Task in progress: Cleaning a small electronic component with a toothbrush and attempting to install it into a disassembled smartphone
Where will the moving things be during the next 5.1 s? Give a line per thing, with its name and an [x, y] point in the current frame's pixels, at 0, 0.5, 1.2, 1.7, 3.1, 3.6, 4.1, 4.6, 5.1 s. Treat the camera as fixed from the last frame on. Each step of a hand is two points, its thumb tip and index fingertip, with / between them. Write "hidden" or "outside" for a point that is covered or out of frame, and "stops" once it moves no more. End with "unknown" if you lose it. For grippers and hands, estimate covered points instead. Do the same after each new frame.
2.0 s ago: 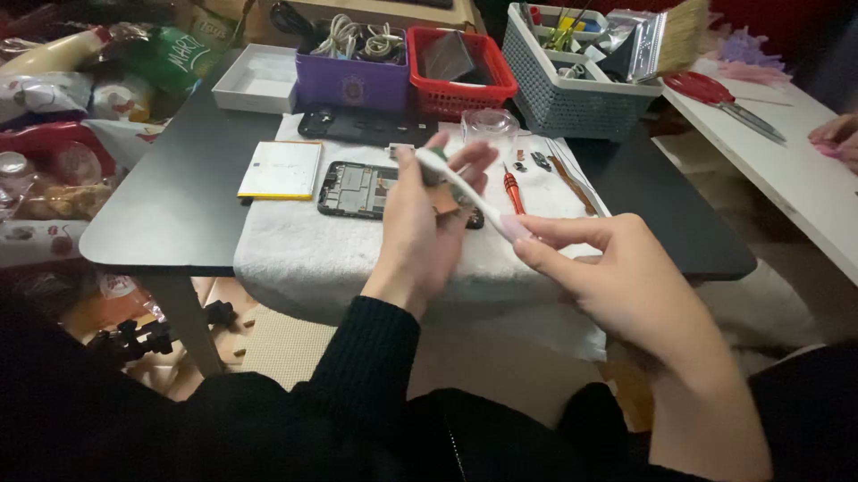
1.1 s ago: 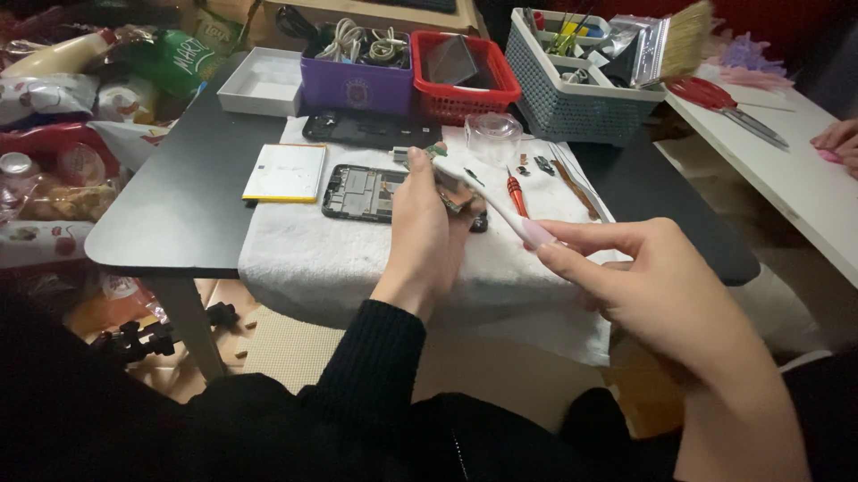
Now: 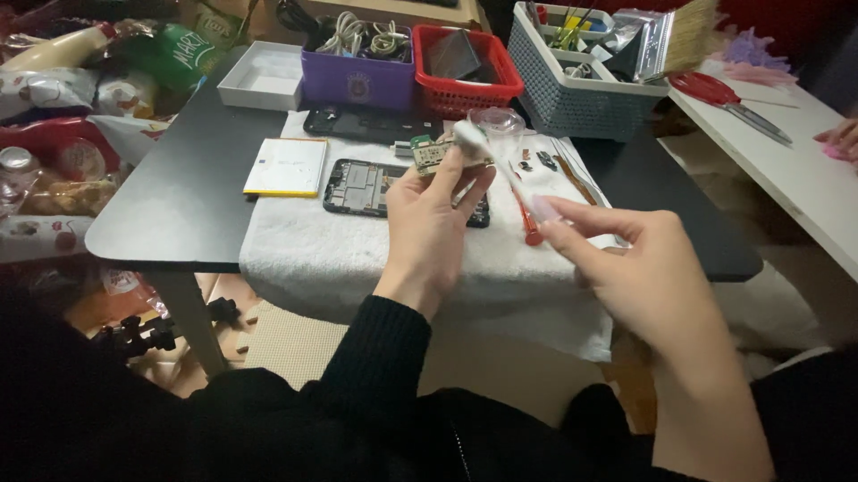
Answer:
white and pink toothbrush: [524, 194] [515, 195] [499, 191] [664, 200] [680, 210] [675, 196] [576, 195] [526, 174] [513, 189]
green motherboard with copper shield: [450, 151] [440, 150] [444, 146] [447, 146] [553, 195] stops
small dark circuit board: [547, 161] [547, 161] [547, 161] [547, 161] hidden hidden [477, 182] [453, 158] [449, 166]
left hand: [455, 147]/[474, 146] [449, 154]/[458, 148] [460, 146]/[465, 142] [452, 155]/[461, 151] [535, 177]/[554, 166] [531, 101]/[553, 112] [460, 178]/[462, 174] [453, 165]/[444, 159] [450, 170]/[441, 161]
right hand: [538, 217]/[532, 218] [529, 221]/[520, 210] [517, 225]/[508, 198] [611, 243]/[674, 242] [639, 254]/[644, 256] [641, 242]/[625, 244] [568, 238]/[585, 245] [538, 199]/[532, 196] [528, 212]/[518, 205]

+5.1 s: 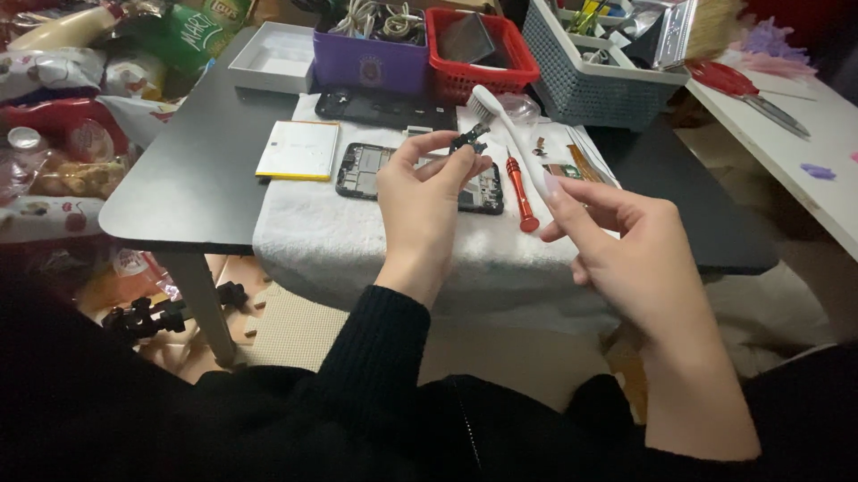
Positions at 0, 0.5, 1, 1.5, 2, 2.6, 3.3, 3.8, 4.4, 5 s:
white and pink toothbrush: [534, 166] [510, 185] [511, 187] [531, 166] [548, 168] [537, 176] [527, 172] [533, 165] [544, 165] [534, 173]
small dark circuit board: [469, 139] [452, 142] [452, 142] [457, 138] [462, 136] [456, 139] [458, 135] [445, 141] [463, 134] [461, 138]
left hand: [468, 147]/[457, 138] [439, 138]/[440, 137] [441, 141]/[445, 135] [442, 145]/[444, 140] [446, 147]/[445, 138] [440, 145]/[442, 136] [454, 133]/[435, 153] [450, 144]/[436, 123] [456, 133]/[440, 136] [453, 139]/[444, 149]
right hand: [549, 190]/[537, 183] [526, 203]/[515, 209] [526, 211]/[517, 204] [543, 199]/[539, 178] [564, 190]/[564, 179] [550, 198]/[547, 184] [542, 204]/[538, 182] [545, 192]/[540, 177] [553, 186]/[556, 175] [547, 196]/[548, 184]

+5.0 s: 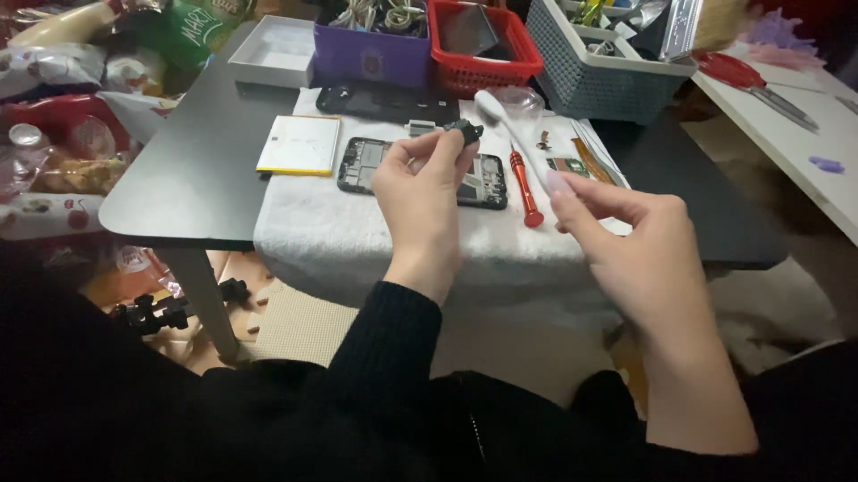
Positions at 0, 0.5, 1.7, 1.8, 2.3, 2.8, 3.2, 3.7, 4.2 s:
small dark circuit board: [464, 131] [462, 131] [467, 122] [469, 121] [469, 125] [465, 120] [466, 121] [463, 117] [468, 110]
left hand: [456, 132]/[447, 143] [452, 130]/[443, 136] [466, 130]/[437, 114] [466, 132]/[439, 115] [466, 131]/[460, 118] [463, 127]/[450, 115] [463, 129]/[456, 115] [454, 128]/[450, 123] [466, 124]/[457, 117]
right hand: [552, 190]/[553, 178] [538, 189]/[527, 227] [547, 189]/[546, 181] [554, 181]/[554, 171] [540, 188]/[535, 188] [542, 182]/[539, 174] [549, 188]/[549, 172] [548, 182]/[542, 166] [539, 188]/[531, 170]

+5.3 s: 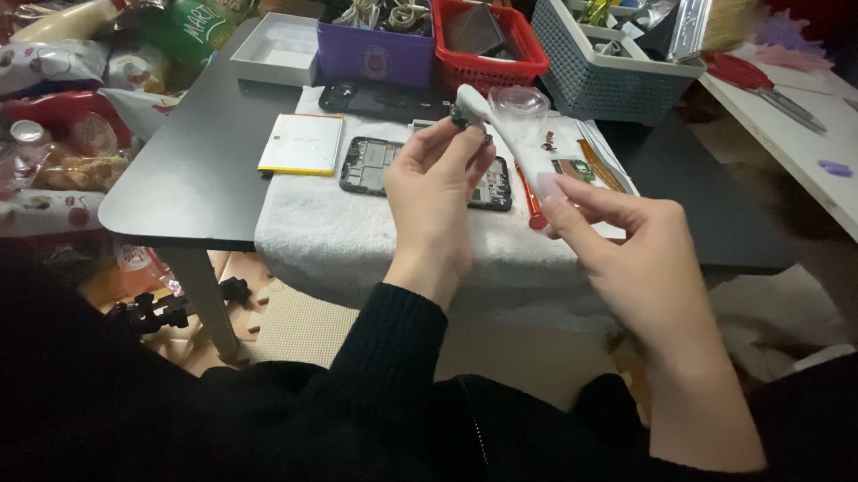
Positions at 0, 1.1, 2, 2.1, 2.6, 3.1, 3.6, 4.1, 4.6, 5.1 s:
white and pink toothbrush: [530, 167] [540, 164] [540, 171] [547, 166] [547, 156] [533, 167] [537, 172] stops
left hand: [478, 129]/[464, 122] [474, 133]/[454, 131] [473, 135]/[454, 131] [472, 134]/[449, 133] [469, 134]/[449, 133] [468, 134]/[451, 130] stops
right hand: [542, 191]/[533, 219] [553, 192]/[547, 175] [554, 199]/[553, 184] [560, 194]/[557, 178] [560, 186]/[554, 171] [543, 188]/[534, 184] [551, 194]/[546, 193] [549, 199]/[544, 191] [548, 200]/[547, 191] [553, 199]/[552, 188]

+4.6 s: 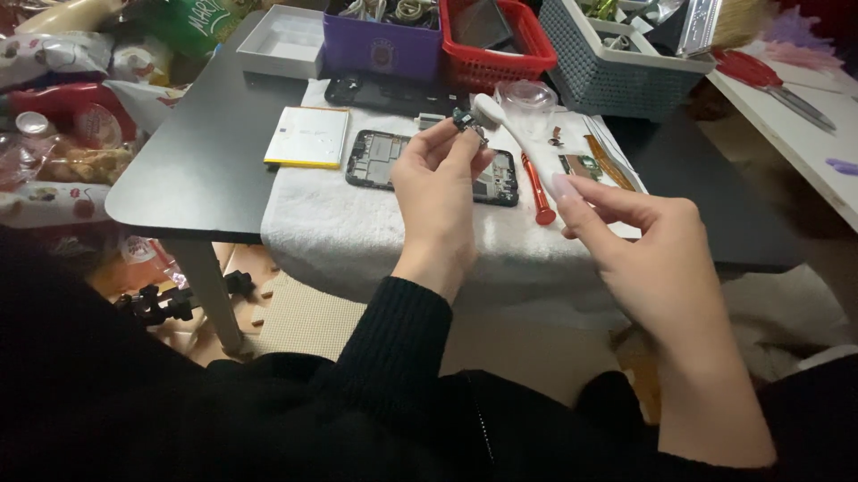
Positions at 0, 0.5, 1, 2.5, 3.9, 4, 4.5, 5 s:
white and pink toothbrush: [544, 167] [549, 166] [553, 155] [541, 170] [556, 154] [536, 161] [531, 175] [548, 164]
right hand: [557, 195]/[555, 186] [563, 194]/[561, 183] [569, 193]/[564, 169] [554, 192]/[542, 209] [569, 190]/[568, 167] [548, 196]/[547, 176] [545, 206]/[543, 187] [563, 195]/[565, 172]

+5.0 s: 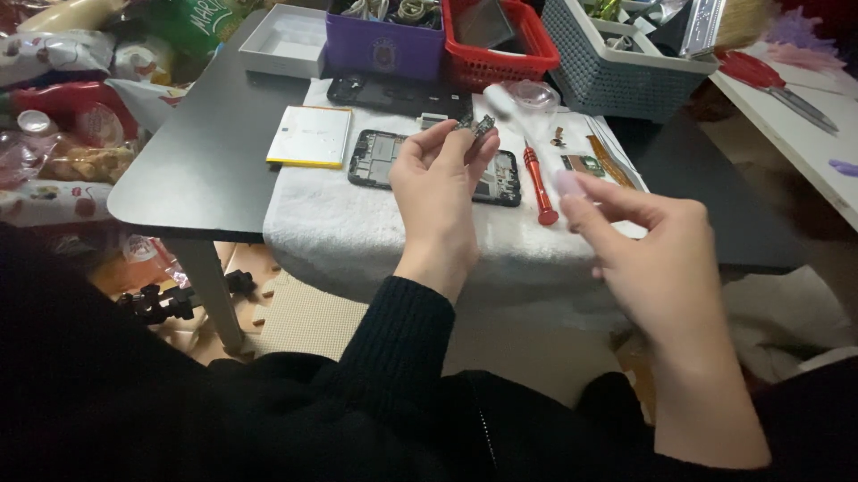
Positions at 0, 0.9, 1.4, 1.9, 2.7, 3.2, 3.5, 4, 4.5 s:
left hand: [466, 132]/[451, 128] [470, 130]/[454, 126] [469, 131]/[456, 125] [468, 131]/[458, 126] [470, 130]/[459, 126] [468, 127]/[459, 122] [470, 122]/[464, 113] [486, 129]/[467, 111] [493, 131]/[480, 115]

